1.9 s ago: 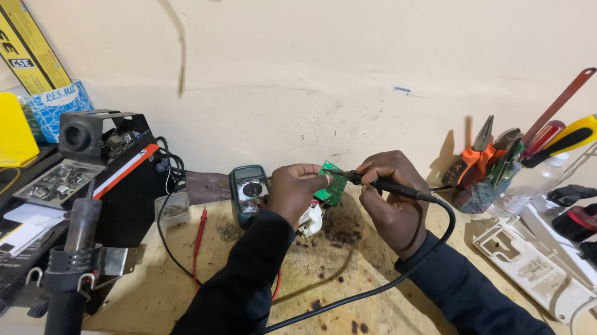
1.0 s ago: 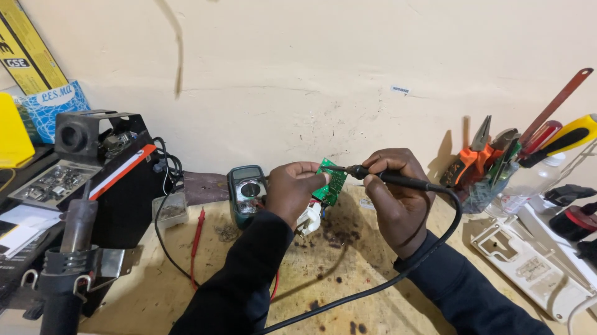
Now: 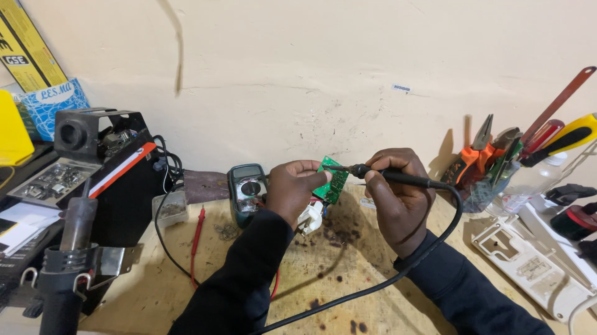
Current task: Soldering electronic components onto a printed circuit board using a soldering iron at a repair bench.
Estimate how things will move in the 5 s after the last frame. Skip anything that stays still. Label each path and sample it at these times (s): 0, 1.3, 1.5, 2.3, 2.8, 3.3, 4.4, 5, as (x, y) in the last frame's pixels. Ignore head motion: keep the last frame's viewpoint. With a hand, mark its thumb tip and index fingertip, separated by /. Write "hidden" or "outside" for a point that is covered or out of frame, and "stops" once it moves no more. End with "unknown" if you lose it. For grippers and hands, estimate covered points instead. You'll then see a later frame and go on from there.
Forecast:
green circuit board with wired white socket: (332, 181) (332, 177) (336, 170) (343, 175) (341, 177) stops
black corded soldering iron: (385, 174) (399, 165) (400, 167) (385, 177) (384, 179) (382, 181) (385, 177) (387, 177)
left hand: (326, 176)/(322, 167) (326, 174)/(323, 164) (332, 174)/(331, 164) (343, 177)/(349, 169) (345, 175)/(349, 170) (343, 176)/(348, 170) (341, 187)/(343, 177) (338, 181)/(343, 173)
right hand: (369, 168)/(374, 168) (389, 156)/(393, 157) (387, 156)/(378, 156) (360, 163)/(359, 160) stops

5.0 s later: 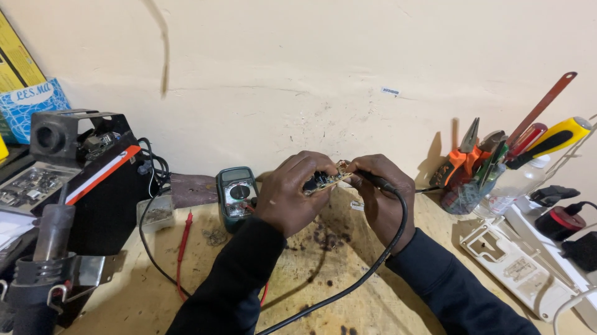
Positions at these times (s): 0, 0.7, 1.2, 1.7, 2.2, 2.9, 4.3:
green circuit board with wired white socket: (327, 181) (327, 182) (325, 180) (318, 173) (320, 170) (314, 173) (316, 177)
black corded soldering iron: (376, 180) (375, 180) (374, 180) (377, 178) (379, 180) (377, 190) (369, 194)
left hand: (327, 183)/(333, 176) (326, 182)/(337, 176) (329, 183)/(333, 175) (322, 179)/(320, 170) (321, 175)/(312, 165) (312, 175)/(306, 164) (314, 176)/(305, 166)
right hand: (350, 168)/(348, 166) (348, 170)/(347, 167) (350, 166)/(350, 164) (360, 163)/(359, 161) (361, 162)/(367, 166) (353, 178)/(368, 181) (345, 180)/(356, 183)

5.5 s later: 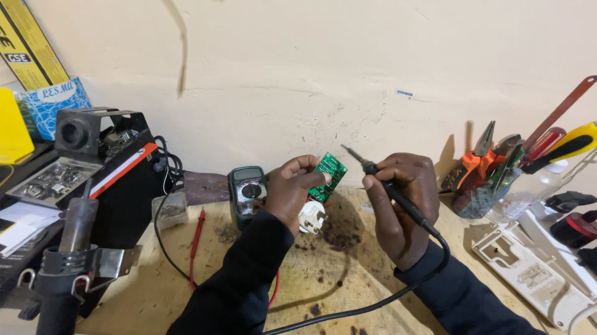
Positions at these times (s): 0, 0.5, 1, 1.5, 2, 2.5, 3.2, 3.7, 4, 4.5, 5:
black corded soldering iron: (390, 189) (388, 190) (365, 208) (362, 206) (368, 202) (378, 199) (383, 194) (379, 197) (378, 198) (396, 179) (395, 181)
right hand: (374, 172)/(379, 179) (372, 173)/(380, 177) (348, 198)/(350, 198) (349, 195)/(349, 195) (350, 193)/(356, 191) (359, 182)/(367, 186) (367, 176)/(368, 182) (365, 180)/(368, 185) (374, 174)/(377, 178) (387, 165)/(393, 166) (383, 164)/(388, 165)

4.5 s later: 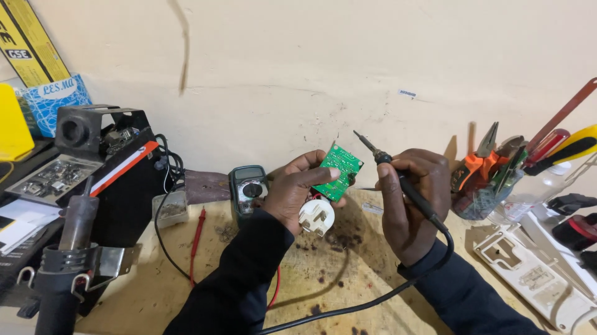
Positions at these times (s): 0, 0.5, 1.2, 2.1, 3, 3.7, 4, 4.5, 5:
green circuit board with wired white socket: (339, 173) (340, 175) (335, 179) (330, 178) (325, 175) stops
black corded soldering iron: (400, 179) (399, 180) (392, 182) (388, 183) (373, 199) (364, 203) stops
left hand: (340, 172)/(330, 161) (341, 175)/(331, 162) (334, 181)/(341, 173) (338, 178)/(346, 169) (324, 173)/(316, 161) stops
right hand: (391, 165)/(397, 165) (387, 163)/(392, 165) (379, 164)/(374, 164) (375, 168)/(369, 168) (354, 188)/(357, 188) (344, 197)/(345, 193) stops

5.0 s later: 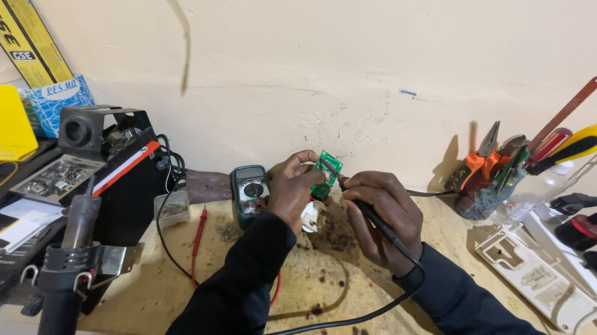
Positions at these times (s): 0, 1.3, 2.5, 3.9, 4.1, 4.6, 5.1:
green circuit board with wired white socket: (326, 176) (327, 175) (331, 175) (346, 178) (347, 180) (338, 181) (336, 185)
black corded soldering iron: (361, 204) (383, 195) (395, 180) (385, 182) (386, 182) (412, 158) (404, 161)
left hand: (326, 174)/(319, 159) (325, 175)/(318, 159) (335, 176)/(324, 160) (348, 180)/(339, 163) (349, 180)/(340, 165) (338, 174)/(326, 166) (331, 179)/(323, 170)
right hand: (348, 200)/(345, 196) (366, 182)/(368, 180) (382, 165)/(379, 166) (370, 167)/(365, 167) (372, 167)/(368, 168) (385, 149)/(403, 146) (413, 152)/(394, 154)

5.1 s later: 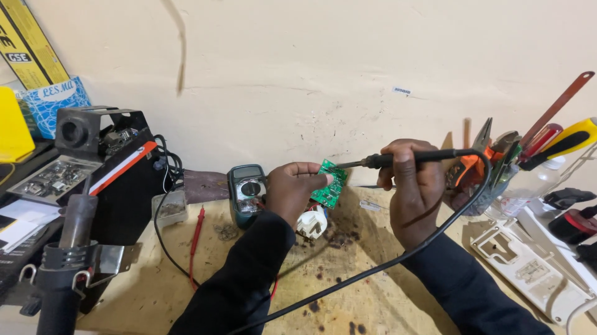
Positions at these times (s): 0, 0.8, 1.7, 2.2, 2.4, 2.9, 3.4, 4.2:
black corded soldering iron: (396, 159) (391, 163) (388, 169) (385, 173) (385, 173) (384, 175) (387, 174) (394, 173)
right hand: (406, 150)/(387, 152) (391, 158)/(383, 159) (386, 162)/(379, 163) (381, 162)/(372, 164) (385, 164)/(374, 165) (382, 166)/(373, 167) (383, 163)/(373, 167) (397, 162)/(385, 162)

